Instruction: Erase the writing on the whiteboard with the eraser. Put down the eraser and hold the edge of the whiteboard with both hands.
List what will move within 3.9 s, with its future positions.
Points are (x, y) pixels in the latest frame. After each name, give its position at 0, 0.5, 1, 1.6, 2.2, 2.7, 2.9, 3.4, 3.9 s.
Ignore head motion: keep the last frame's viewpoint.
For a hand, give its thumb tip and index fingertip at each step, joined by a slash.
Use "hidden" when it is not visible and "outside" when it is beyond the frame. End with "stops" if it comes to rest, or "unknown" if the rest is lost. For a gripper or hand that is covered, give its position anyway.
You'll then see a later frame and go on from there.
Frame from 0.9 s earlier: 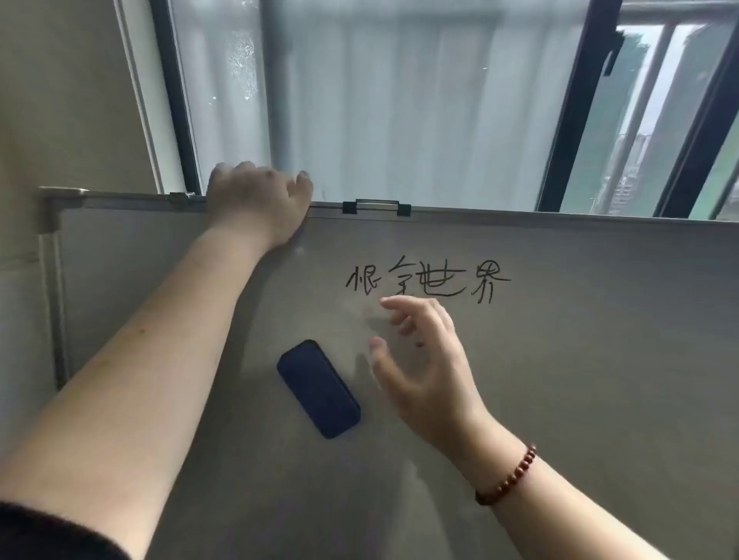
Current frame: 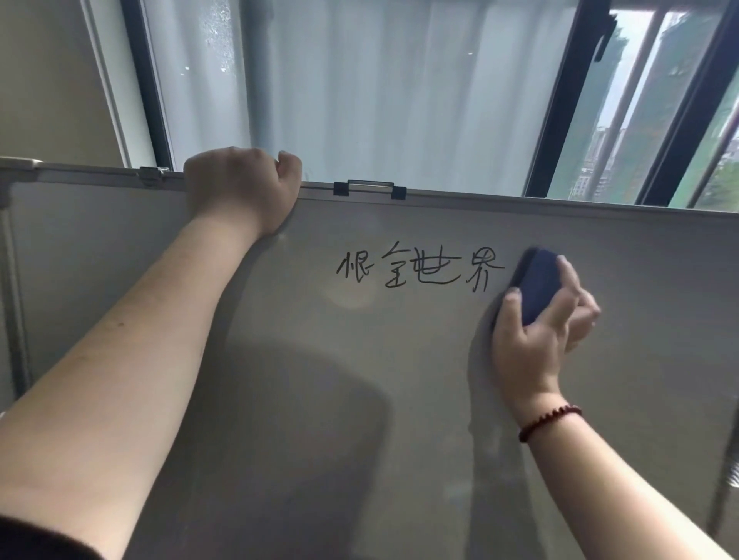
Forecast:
dark blue whiteboard eraser: (532, 289) (343, 279) (524, 279) (428, 351) (573, 370) stops
large framed whiteboard: (369, 416) (369, 416) (369, 416) (369, 416) (369, 416) (416, 397) (453, 377) (540, 353) (557, 356)
left hand: (281, 149)/(259, 192) (279, 148)/(258, 183) (280, 152)/(260, 191) (280, 154)/(261, 196) (323, 164)/(273, 204) (365, 231)/(326, 201) (406, 225)/(384, 185) (503, 220)/(489, 177) (517, 219)/(503, 175)
right hand: (513, 292)/(558, 260) (326, 308)/(338, 254) (497, 286)/(544, 256) (417, 375)/(422, 327) (497, 249)/(479, 177) (517, 213)/(502, 209) (550, 216)/(536, 207) (654, 224)/(637, 213) (682, 237)/(662, 188)

